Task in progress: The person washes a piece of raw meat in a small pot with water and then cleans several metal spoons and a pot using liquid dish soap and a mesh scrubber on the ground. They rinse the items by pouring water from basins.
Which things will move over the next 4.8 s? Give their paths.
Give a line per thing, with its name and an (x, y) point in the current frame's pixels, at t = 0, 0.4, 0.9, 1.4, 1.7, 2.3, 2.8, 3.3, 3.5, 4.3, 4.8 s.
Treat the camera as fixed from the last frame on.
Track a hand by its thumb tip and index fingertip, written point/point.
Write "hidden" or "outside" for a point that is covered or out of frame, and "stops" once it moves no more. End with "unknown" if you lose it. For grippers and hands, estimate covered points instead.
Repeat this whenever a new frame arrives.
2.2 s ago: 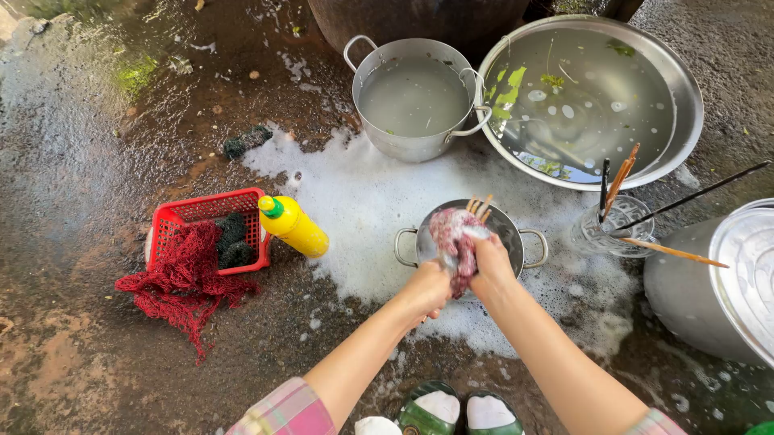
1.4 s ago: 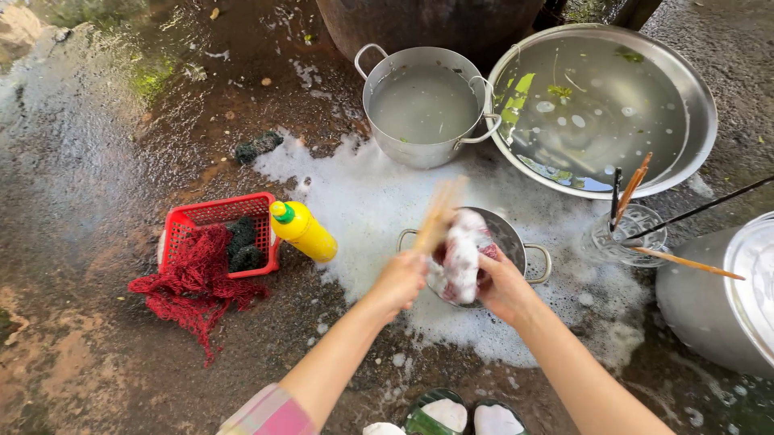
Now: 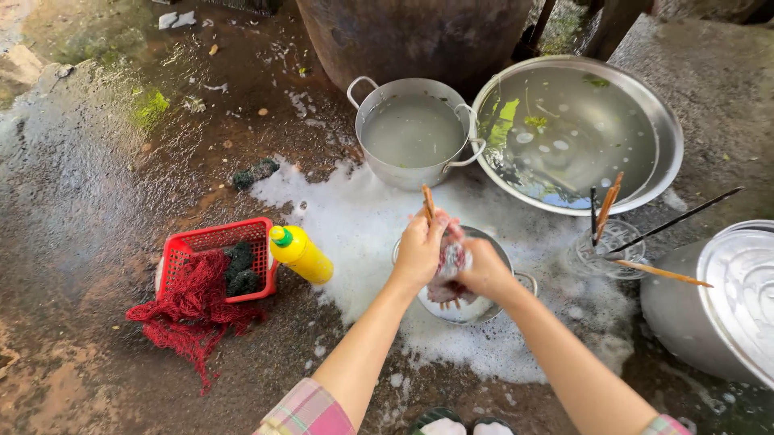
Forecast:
soapy dark red mesh scrubber: (450, 266) (470, 296) stops
bunch of wooden chopsticks: (433, 230) (480, 229) (694, 195) (608, 221) stops
metal spoon: hidden hidden hidden hidden hidden hidden hidden (583, 167) (556, 139) (511, 156) (513, 156)
left hand: (442, 213)/(448, 215) (518, 229)/(522, 228) (583, 166)/(572, 129) (503, 178)/(500, 168) (502, 183)/(504, 172) (504, 208)/(506, 212) (504, 205)/(503, 210) (524, 174)/(536, 158) (553, 145)/(551, 137) (500, 163)/(501, 156) (503, 165)/(504, 157)
right hand: (445, 270)/(443, 259) (494, 260)/(499, 244) (660, 197)/(663, 192) (592, 159)/(583, 152) (557, 225)/(550, 207) (542, 229)/(534, 224) (558, 232)/(546, 226) (590, 154)/(585, 146) (566, 139)/(563, 128) (554, 210)/(534, 189) (539, 214)/(519, 203)

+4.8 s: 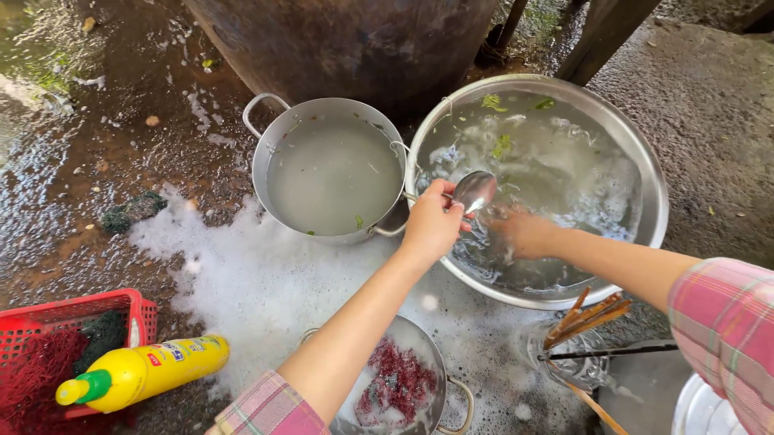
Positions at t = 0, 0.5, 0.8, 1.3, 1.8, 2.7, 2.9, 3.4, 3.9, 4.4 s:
metal spoon: (472, 195) (467, 199) (460, 203) (472, 208) (442, 207) (479, 199) (441, 200) (405, 213) stops
metal spoon: hidden hidden hidden (533, 214) (450, 229) (485, 200) (453, 196) (421, 205) stops
metal spoon: hidden hidden hidden hidden hidden (519, 209) (464, 202) (428, 213) (423, 214) (427, 209)
left hand: (458, 206)/(460, 193) (456, 211)/(458, 200) (449, 214)/(452, 204) (488, 202)/(479, 202) (461, 212)/(449, 204) (505, 228)/(482, 188) (473, 203)/(454, 184) (426, 210)/(426, 202) (424, 213)/(423, 212) (431, 210)/(431, 207)
right hand: (501, 255)/(479, 238) (519, 271)/(497, 226) (517, 275)/(514, 259) (525, 226)/(523, 233) (528, 258)/(534, 255) (508, 188)/(511, 207) (501, 179)/(508, 209) (488, 232)/(495, 217) (472, 231)/(469, 225) (506, 183)/(498, 172)

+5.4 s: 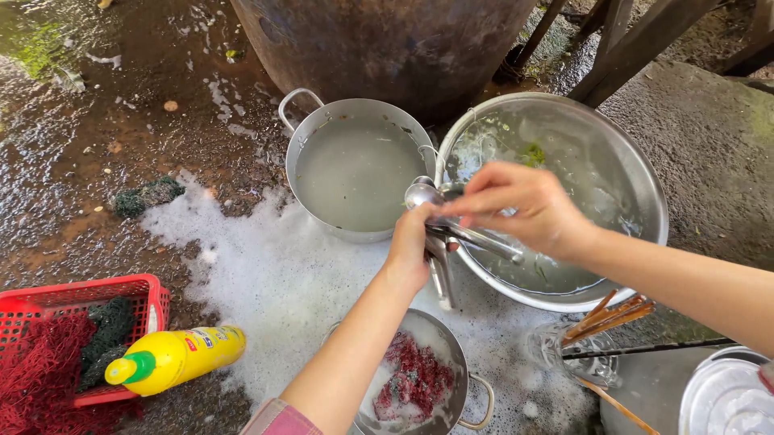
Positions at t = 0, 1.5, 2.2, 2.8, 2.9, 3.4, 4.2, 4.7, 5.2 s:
soapy dark red mesh scrubber: (414, 377) (414, 377) (414, 377) (430, 385) (435, 395) (442, 355) (416, 386) (428, 397) (448, 372)
metal spoon: (423, 205) (375, 239) (383, 332) (390, 363) (392, 376) (404, 356) (399, 367) (397, 370) (413, 355)
metal spoon: (435, 248) (403, 251) (403, 326) (398, 360) (403, 348) hidden hidden hidden hidden
metal spoon: (438, 251) (404, 259) (398, 332) hidden hidden hidden hidden hidden hidden
metal spoon: (474, 234) (434, 271) (390, 332) hidden hidden hidden hidden hidden hidden
left hand: (441, 210)/(444, 203) (404, 238)/(400, 228) (385, 353)/(387, 341) (355, 373)/(352, 368) (342, 379)/(342, 377) (393, 399)/(393, 406) (379, 388)/(380, 380) (375, 379)/(376, 372) (414, 378)/(414, 395)
right hand: (467, 226)/(448, 209) (515, 200)/(530, 208) (452, 359)/(444, 353) (437, 376)/(431, 365) (451, 380)/(455, 358) (416, 401)/(400, 350) (430, 379)/(412, 350) (420, 391)/(411, 359) (453, 348)/(445, 329)

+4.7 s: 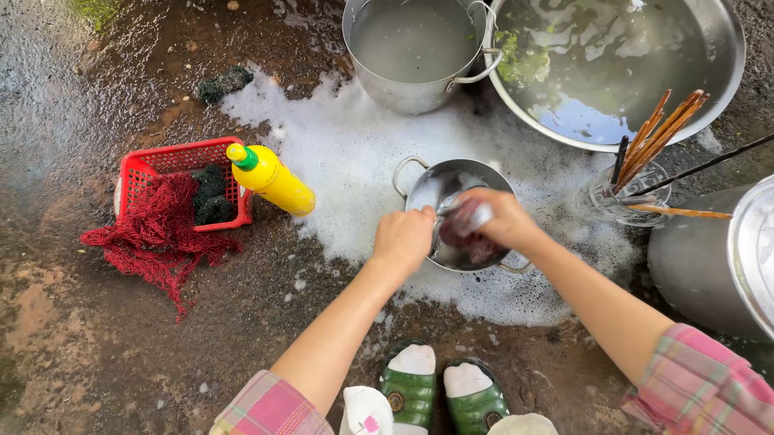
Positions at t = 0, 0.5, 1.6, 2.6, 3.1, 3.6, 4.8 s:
soapy dark red mesh scrubber: (468, 230) (486, 203) (460, 211) (450, 222) (457, 226) (456, 222) (464, 199)
metal spoon: (440, 217) (454, 206) (401, 181) (434, 219) hidden hidden (436, 215)
left hand: (422, 224)/(422, 222) (455, 222)/(455, 240) (353, 157)/(362, 157) (433, 238)/(431, 240) (419, 234)/(426, 232) (424, 221)/(425, 225) (451, 235)/(460, 237)
right hand: (461, 227)/(453, 204) (491, 186)/(483, 175) (461, 241)/(474, 203) (476, 251)/(435, 207) (457, 235)/(472, 215) (457, 227)/(453, 200) (465, 196)/(468, 185)

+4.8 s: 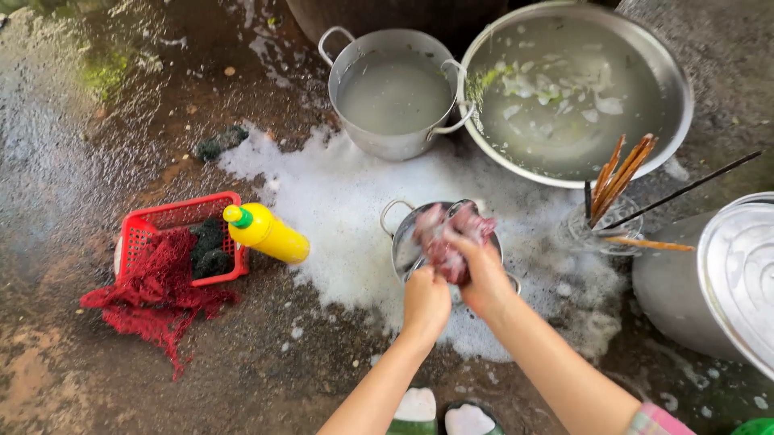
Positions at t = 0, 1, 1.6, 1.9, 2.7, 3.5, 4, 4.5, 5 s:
soapy dark red mesh scrubber: (451, 238) (455, 256) (455, 256) (447, 239) (438, 262) (457, 231) (445, 263) (420, 238) (431, 250)
metal spoon: (423, 256) (618, 229) (590, 224) stops
metal spoon: hidden hidden hidden hidden (419, 229) (436, 261) (426, 242) (390, 250) (408, 251)
left hand: (440, 274)/(450, 275) (425, 271)/(424, 242) (419, 250)/(413, 261) (390, 249)/(385, 246) (422, 270)/(421, 268) (425, 272)/(424, 291) (430, 236)/(427, 229) (395, 241)/(400, 236) (418, 279)/(416, 282)
right hand: (450, 236)/(453, 225) (642, 214)/(608, 213) (542, 226)/(533, 231) (454, 282)/(431, 251) (459, 289)/(429, 248) (453, 227)/(448, 219) (444, 252)/(440, 245) (415, 287)/(414, 279) (451, 294)/(418, 237)

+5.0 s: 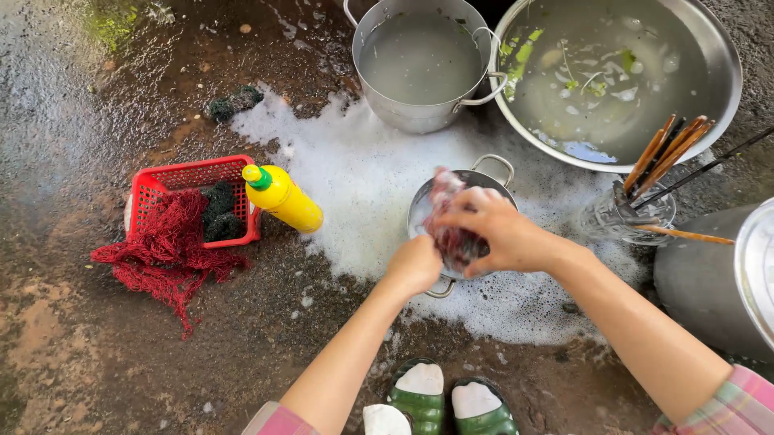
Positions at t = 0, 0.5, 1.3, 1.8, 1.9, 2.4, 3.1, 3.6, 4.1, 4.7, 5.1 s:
soapy dark red mesh scrubber: (455, 224) (484, 240) (473, 240) (434, 238) (435, 245) (458, 246) (502, 209) (478, 239) (447, 246) (436, 253) (466, 227)
metal spoon: (426, 225) (447, 228) (418, 225) (401, 224) (407, 241) (429, 231) (463, 215) (469, 206) (610, 216) (646, 209) (646, 209)
left hand: (434, 254)/(431, 257) (433, 236)/(433, 246) (461, 206)/(450, 195) (373, 199)/(387, 200) (402, 221)/(411, 220) (433, 249)/(433, 252) (443, 227)/(448, 236) (459, 204)/(452, 196) (447, 207)/(463, 195) (425, 241)/(424, 235) (437, 203)/(445, 225)
right hand: (470, 271)/(441, 210) (464, 236)/(457, 215) (456, 229)/(459, 210) (443, 266)/(427, 243) (450, 258)/(434, 240) (465, 273)/(430, 217) (477, 206)/(480, 190) (456, 233)/(461, 216) (626, 196)/(588, 201) (446, 260)/(442, 231) (489, 220)/(492, 199)

